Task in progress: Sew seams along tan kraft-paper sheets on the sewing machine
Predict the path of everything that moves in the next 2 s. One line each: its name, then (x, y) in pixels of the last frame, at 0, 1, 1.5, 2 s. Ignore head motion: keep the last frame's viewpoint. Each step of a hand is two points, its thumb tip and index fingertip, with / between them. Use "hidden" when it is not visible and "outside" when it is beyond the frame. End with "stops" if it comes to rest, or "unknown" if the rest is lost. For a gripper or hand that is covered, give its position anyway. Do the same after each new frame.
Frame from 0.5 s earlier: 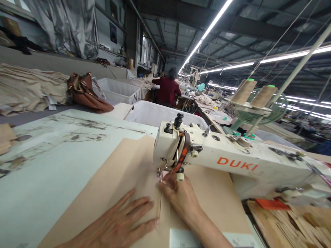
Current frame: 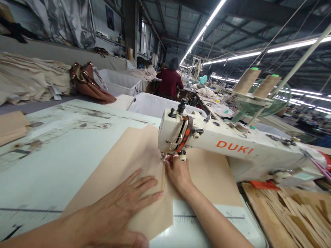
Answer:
tan sheet with zipper seam: (158, 176) (160, 162) (162, 158) (159, 157)
left hand: (141, 246)/(161, 195) (146, 211)/(163, 175) (149, 197)/(162, 172) (155, 197)/(165, 169)
right hand: (169, 161)/(168, 158) (177, 167)/(167, 158) stops

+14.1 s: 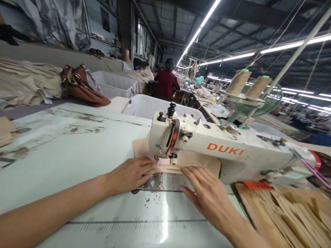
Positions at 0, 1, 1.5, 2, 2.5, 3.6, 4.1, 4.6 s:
tan sheet with zipper seam: (178, 165) (177, 164) (174, 165) (173, 165) (174, 166) (184, 179) (182, 205) (179, 216)
right hand: (180, 181)/(177, 171) (164, 173)/(157, 169) (165, 169)/(156, 165) stops

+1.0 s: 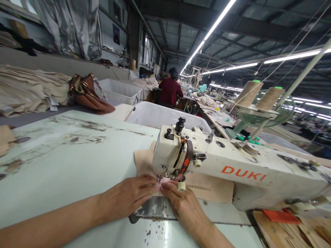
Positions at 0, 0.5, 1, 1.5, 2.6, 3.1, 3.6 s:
tan sheet with zipper seam: (181, 180) (178, 182) (177, 182) (178, 183) (190, 200) (187, 234) outside
right hand: (168, 196)/(159, 189) (169, 190)/(159, 185) stops

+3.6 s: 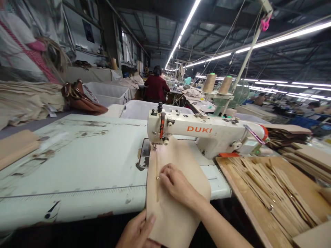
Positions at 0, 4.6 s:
tan sheet with zipper seam: (176, 187) (176, 167)
right hand: (161, 180)/(162, 183) (157, 169)/(154, 172)

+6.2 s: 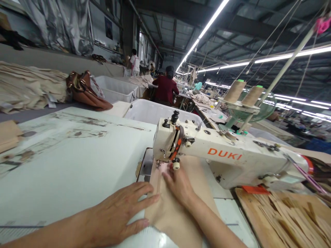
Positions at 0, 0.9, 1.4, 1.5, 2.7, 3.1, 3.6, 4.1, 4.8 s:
tan sheet with zipper seam: (181, 196) (178, 179) (177, 178) (177, 179) (166, 201) (171, 205) (179, 192) (178, 189) (173, 192)
left hand: (143, 221)/(157, 199) (147, 196)/(159, 179) (149, 190)/(162, 172) (149, 190)/(162, 172) (148, 177)/(155, 170) (150, 189)/(157, 172) (146, 191)/(157, 168) (148, 197)/(156, 166) (150, 195)/(156, 167)

